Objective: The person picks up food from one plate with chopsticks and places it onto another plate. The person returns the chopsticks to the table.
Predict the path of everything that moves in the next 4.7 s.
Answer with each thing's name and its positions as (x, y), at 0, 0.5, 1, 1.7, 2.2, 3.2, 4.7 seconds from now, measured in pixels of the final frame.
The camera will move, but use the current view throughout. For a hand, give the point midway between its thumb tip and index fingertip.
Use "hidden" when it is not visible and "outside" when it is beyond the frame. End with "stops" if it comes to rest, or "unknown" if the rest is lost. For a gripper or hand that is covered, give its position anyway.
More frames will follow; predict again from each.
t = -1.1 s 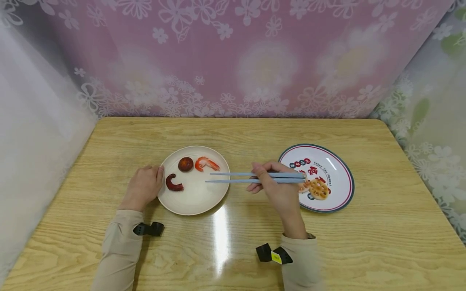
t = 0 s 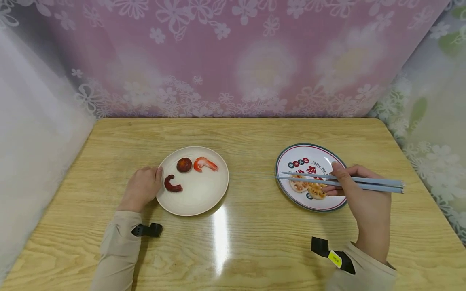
pair of light blue chopsticks: (340, 181) (366, 189) (360, 188) (356, 182) (365, 182) (363, 182) (320, 173)
pale pinkish lotus root slice: (299, 184) (299, 184) (299, 184) (299, 179) (299, 173) (295, 169) (255, 169)
right hand: (336, 170) (360, 175) (352, 175) (355, 167) (365, 165) (366, 163) (320, 158)

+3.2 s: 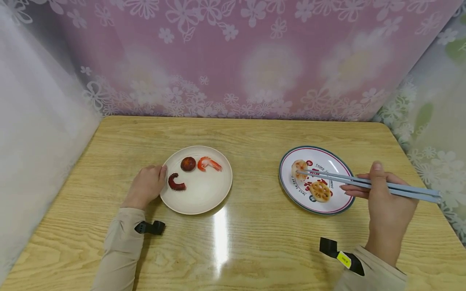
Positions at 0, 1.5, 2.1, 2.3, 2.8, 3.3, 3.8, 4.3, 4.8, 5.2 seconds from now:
pair of light blue chopsticks: (368, 184) (325, 174) (303, 174) (293, 174) (267, 178) (257, 180) (244, 186) (232, 191) (229, 191) (228, 192)
pale pinkish lotus root slice: (300, 170) (261, 168) (246, 172) (239, 174) (218, 179) (211, 183) (202, 190) (195, 197) stops
right hand: (371, 166) (325, 159) (302, 161) (293, 162) (266, 166) (256, 170) (242, 176) (228, 182) (224, 183) (223, 185)

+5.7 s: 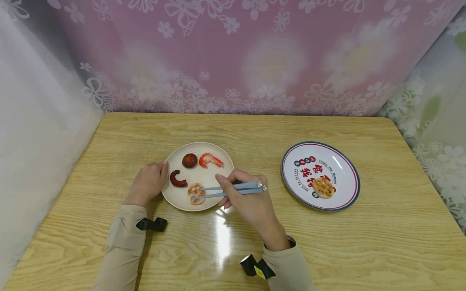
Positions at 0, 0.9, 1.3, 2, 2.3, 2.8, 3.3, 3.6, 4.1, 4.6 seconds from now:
pair of light blue chopsticks: (230, 191) (241, 189) (258, 184) (289, 177) (318, 175) (345, 179) (384, 192) (395, 196) (404, 201) (392, 197)
right hand: (225, 185) (234, 182) (253, 176) (284, 167) (316, 165) (343, 168) (377, 176) (387, 180) (392, 183) (383, 181)

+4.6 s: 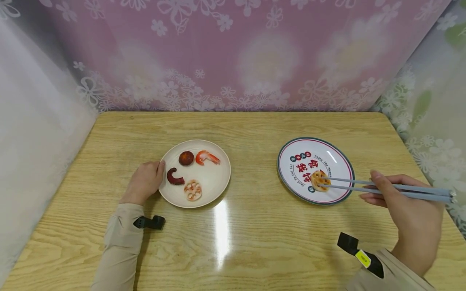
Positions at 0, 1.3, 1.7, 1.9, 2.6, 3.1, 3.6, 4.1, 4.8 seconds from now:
pair of light blue chopsticks: (384, 189) (379, 181) (376, 180) (373, 178) (362, 173) (347, 170) (337, 168) (325, 166) (309, 165)
golden yellow lotus root slice: (320, 181) (314, 174) (310, 169) (307, 167) (295, 162) (282, 162) (273, 162) (264, 161) (250, 161)
right hand: (376, 174) (376, 162) (374, 162) (370, 162) (357, 157) (341, 155) (331, 154) (320, 153) (302, 153)

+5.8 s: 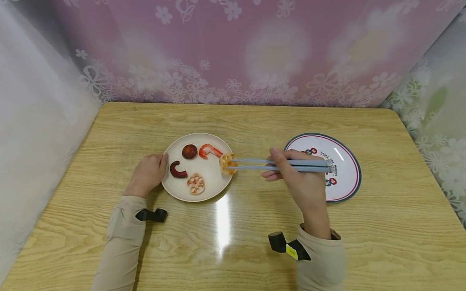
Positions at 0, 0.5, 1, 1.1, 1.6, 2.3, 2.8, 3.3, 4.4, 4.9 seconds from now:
pair of light blue chopsticks: (281, 165) (266, 167) (260, 169) (260, 169) (256, 170) (253, 171) (275, 167) (260, 194) stops
golden yellow lotus root slice: (228, 164) (219, 168) (216, 170) stops
right hand: (274, 155) (261, 158) (253, 160) (253, 160) (248, 163) (245, 165) (263, 160) (263, 192) (267, 195) (266, 195)

